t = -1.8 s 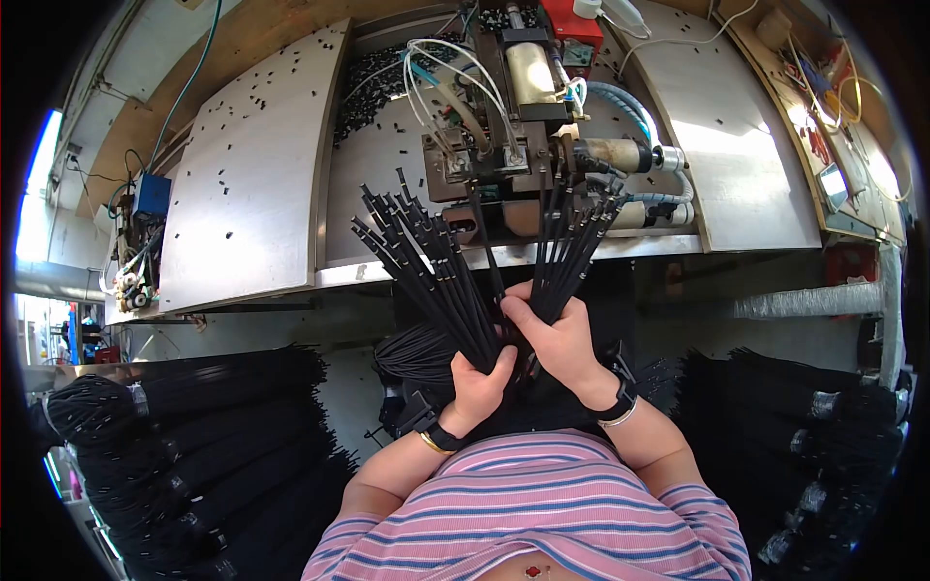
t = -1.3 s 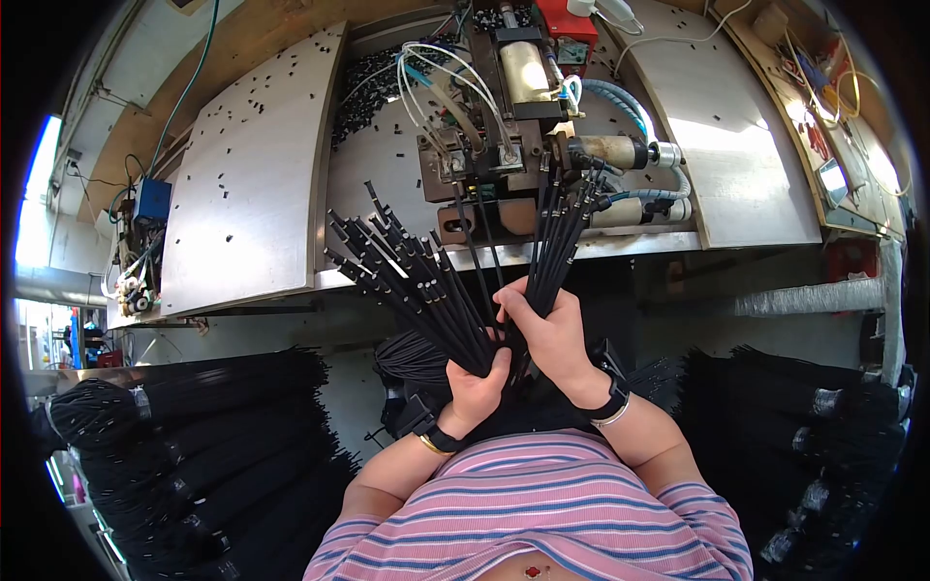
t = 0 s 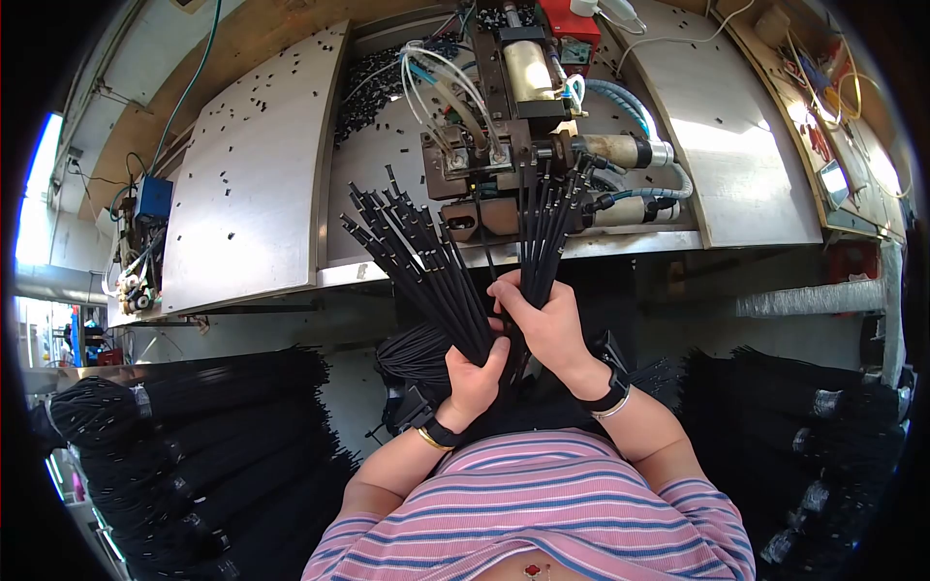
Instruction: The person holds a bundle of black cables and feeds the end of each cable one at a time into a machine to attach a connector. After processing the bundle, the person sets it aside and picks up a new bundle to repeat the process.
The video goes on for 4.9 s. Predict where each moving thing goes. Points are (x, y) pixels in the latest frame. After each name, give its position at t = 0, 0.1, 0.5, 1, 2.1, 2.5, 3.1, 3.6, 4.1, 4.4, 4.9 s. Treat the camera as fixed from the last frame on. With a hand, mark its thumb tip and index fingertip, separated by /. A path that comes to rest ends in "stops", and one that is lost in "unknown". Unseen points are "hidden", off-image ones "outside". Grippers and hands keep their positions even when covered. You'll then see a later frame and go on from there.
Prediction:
bundle of black cables: (434, 280) (436, 281) (440, 277) (421, 261) (427, 263) (424, 259) (381, 286) (444, 280) (456, 290) (433, 273) (432, 267)
bundle of black cables: (541, 244) (544, 244) (564, 264) (553, 232) (556, 243) (547, 232) (485, 296) hidden hidden hidden hidden
bundle of black cables: hidden hidden hidden hidden hidden hidden hidden hidden (527, 254) (514, 242) (502, 255)
left hand: (504, 339)/(500, 327) (504, 339)/(501, 326) (509, 342)/(507, 326) (490, 319)/(488, 307) (498, 323)/(497, 311) (493, 320)/(494, 308) (474, 323)/(474, 313) (512, 340)/(516, 326) (523, 340)/(530, 338) (505, 321)/(514, 319) (501, 316)/(508, 312)
right hand: (500, 287)/(493, 288) (501, 286)/(495, 287) (510, 306)/(505, 302) (502, 273)/(498, 278) (510, 285)/(505, 288) (504, 278)/(499, 284) (516, 322)/(522, 304) (511, 301)/(502, 296) (533, 300)/(524, 299) (522, 267)/(512, 276) (511, 263)/(500, 274)

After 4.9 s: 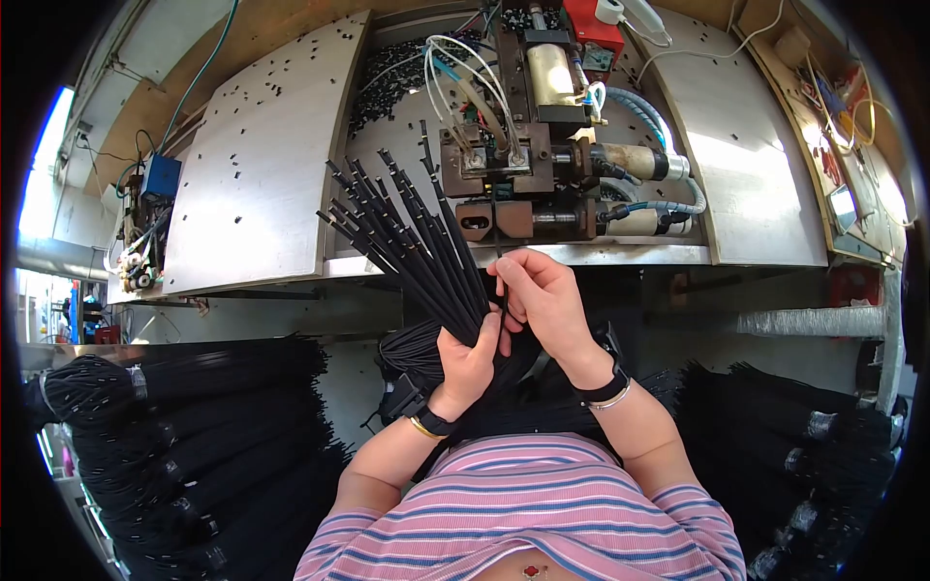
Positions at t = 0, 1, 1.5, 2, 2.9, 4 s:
bundle of black cables: (429, 261) (427, 273) (448, 285) (455, 285) (441, 266) (441, 258)
bundle of black cables: (497, 254) (545, 253) (550, 265) (554, 263) (572, 265) (555, 256)
left hand: (493, 314)/(499, 311) (490, 326)/(492, 316) (511, 344)/(513, 327) (515, 346)/(516, 330) (504, 324)/(506, 308) (502, 322)/(508, 310)
right hand: (506, 263)/(494, 272) (502, 275)/(492, 284) (509, 302)/(498, 300) (516, 299)/(505, 302) (511, 284)/(501, 282) (502, 284)/(495, 286)

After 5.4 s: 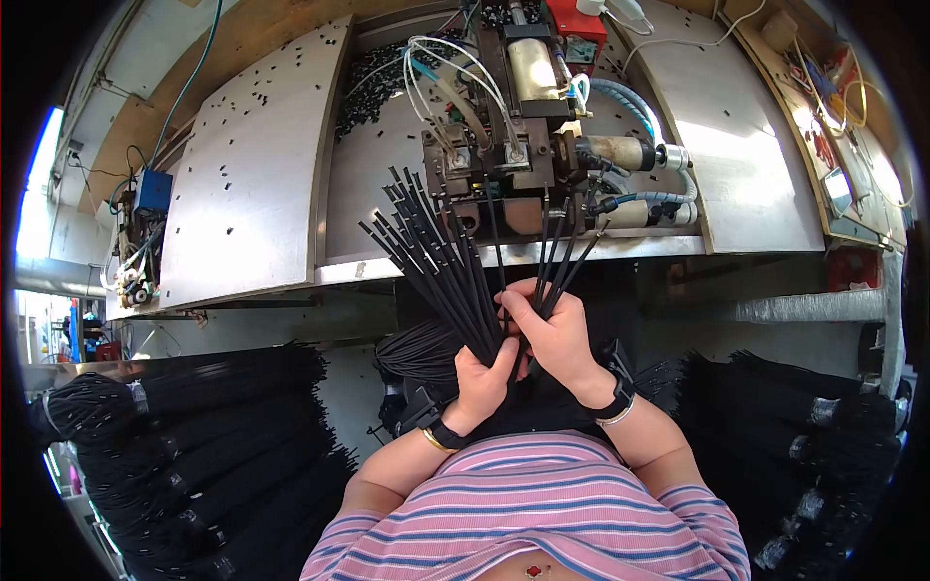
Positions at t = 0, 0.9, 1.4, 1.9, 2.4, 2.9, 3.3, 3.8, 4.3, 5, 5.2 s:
bundle of black cables: (450, 279) (445, 272) (429, 268) (424, 267) (445, 275) (434, 270) (444, 274) (442, 274) (441, 271) (437, 282) (426, 276)
bundle of black cables: (557, 266) (559, 261) (559, 256) (552, 255) (552, 256) (545, 249) (552, 258) (558, 257) (554, 256) (551, 254) (547, 247)
left hand: (512, 339)/(516, 322) (502, 331)/(512, 318) (494, 326)/(502, 319) (487, 326)/(493, 318) (504, 336)/(506, 322) (492, 328)/(487, 310) (505, 337)/(502, 322) (500, 336)/(500, 328) (501, 335)/(501, 326) (493, 335)/(491, 318) (487, 336)/(486, 321)

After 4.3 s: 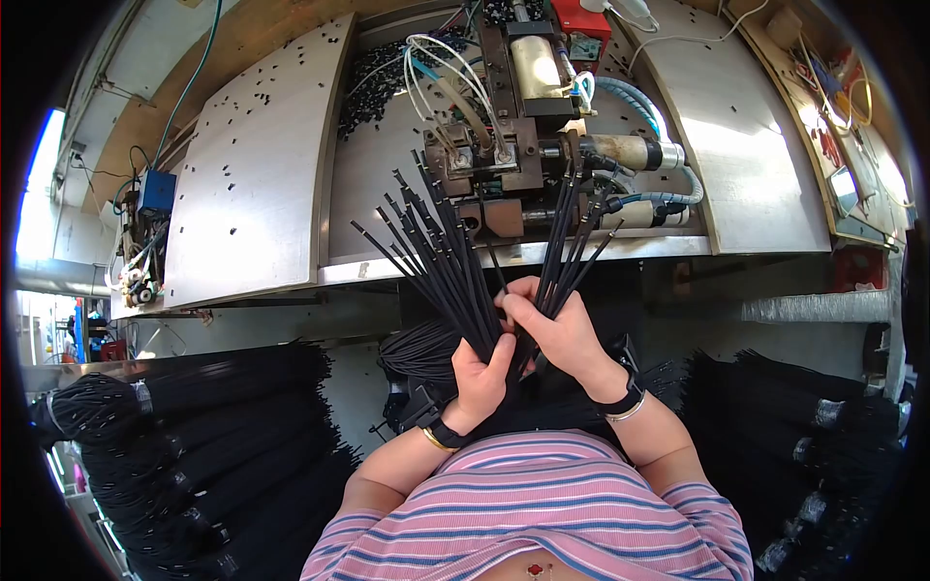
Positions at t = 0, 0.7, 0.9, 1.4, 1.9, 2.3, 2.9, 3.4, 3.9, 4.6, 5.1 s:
bundle of black cables: (449, 272) (445, 283) (434, 277) (444, 273) (456, 293) (453, 289) (461, 291) (459, 289) (447, 271) (442, 263) (454, 260)
bundle of black cables: (562, 257) (560, 255) (556, 248) (540, 242) (550, 262) (540, 257) (547, 263) (549, 259) (565, 251) (569, 237) (554, 233)
left hand: (509, 336)/(509, 327) (501, 335)/(499, 319) (495, 337)/(494, 322) (504, 337)/(504, 323) (515, 350)/(515, 333) (511, 347)/(510, 329) (519, 352)/(518, 334) (514, 348)/(514, 331) (503, 329)/(501, 312) stops

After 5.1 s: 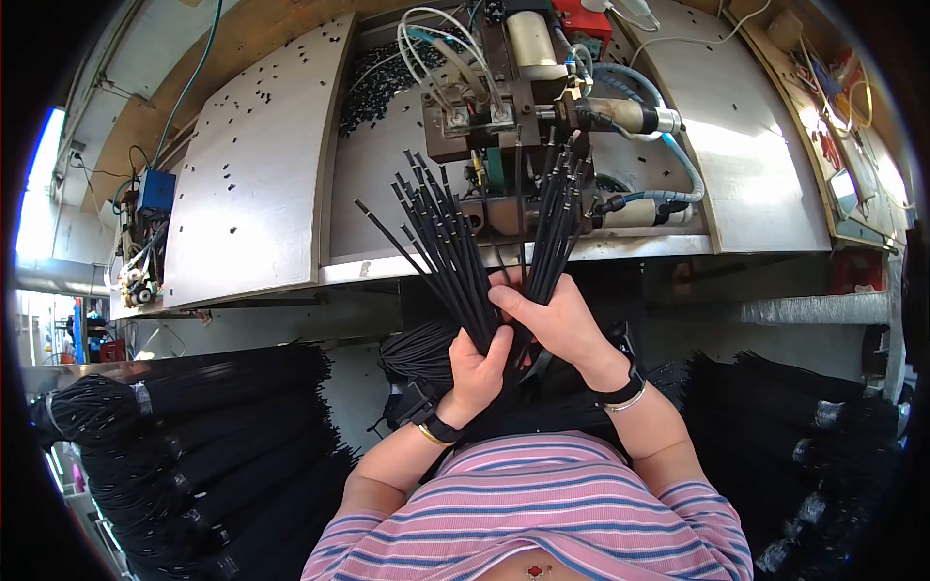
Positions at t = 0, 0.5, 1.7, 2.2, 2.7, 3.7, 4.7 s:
bundle of black cables: (452, 261) (457, 284) (444, 269) (438, 263) (437, 248) (425, 223) (447, 245)
bundle of black cables: (551, 235) (576, 266) (576, 251) (570, 241) (564, 230) (561, 205) (573, 229)
left hand: (501, 328)/(506, 314) (515, 344)/(516, 335) (500, 326)/(500, 316) (496, 318)/(500, 313) (499, 323)/(498, 303) (481, 280)/(484, 280) (497, 302)/(499, 295)
right hand: (502, 287)/(497, 291) (525, 303)/(518, 305) (516, 293)/(513, 296) (511, 287)/(508, 295) (497, 309)/(498, 299) (499, 239)/(490, 254) (511, 269)/(504, 278)

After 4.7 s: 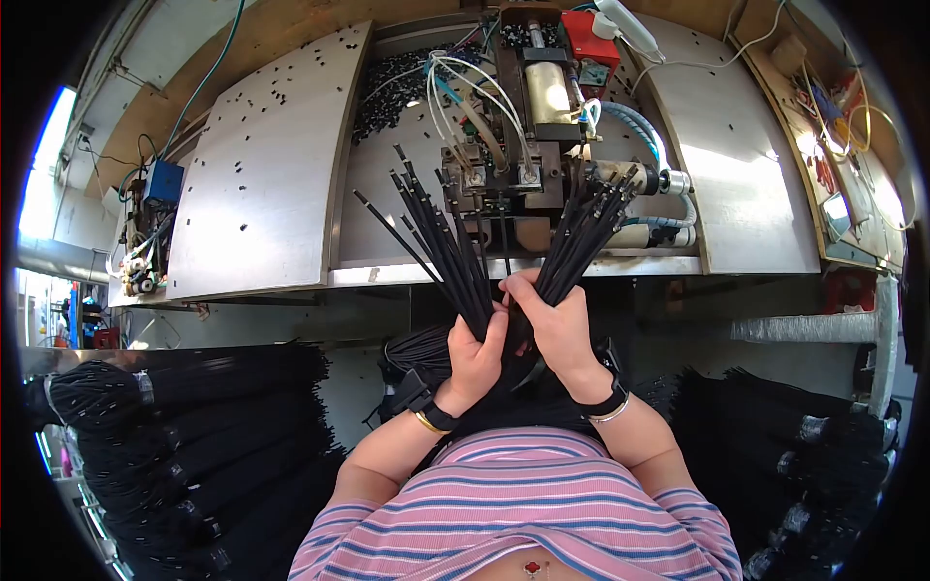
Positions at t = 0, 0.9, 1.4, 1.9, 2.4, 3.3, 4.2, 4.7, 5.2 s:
bundle of black cables: (577, 243) (554, 240) (553, 229) (544, 238) (560, 254) (567, 260) (539, 238) (547, 250) (540, 244)
left hand: (498, 313)/(500, 306) (495, 313)/(496, 293) (481, 305)/(486, 301) (495, 318)/(502, 301) (492, 330)/(497, 321) (495, 328)/(499, 318) (493, 319)/(503, 310) (484, 328)/(492, 320) (483, 325)/(490, 318)
right hand: (514, 281)/(507, 289) (496, 288)/(493, 292) (496, 274)/(490, 281) (497, 285)/(494, 288) (507, 296)/(499, 300) (507, 298)/(501, 298) (491, 288)/(489, 289) (498, 296)/(493, 303) (492, 298)/(489, 305)

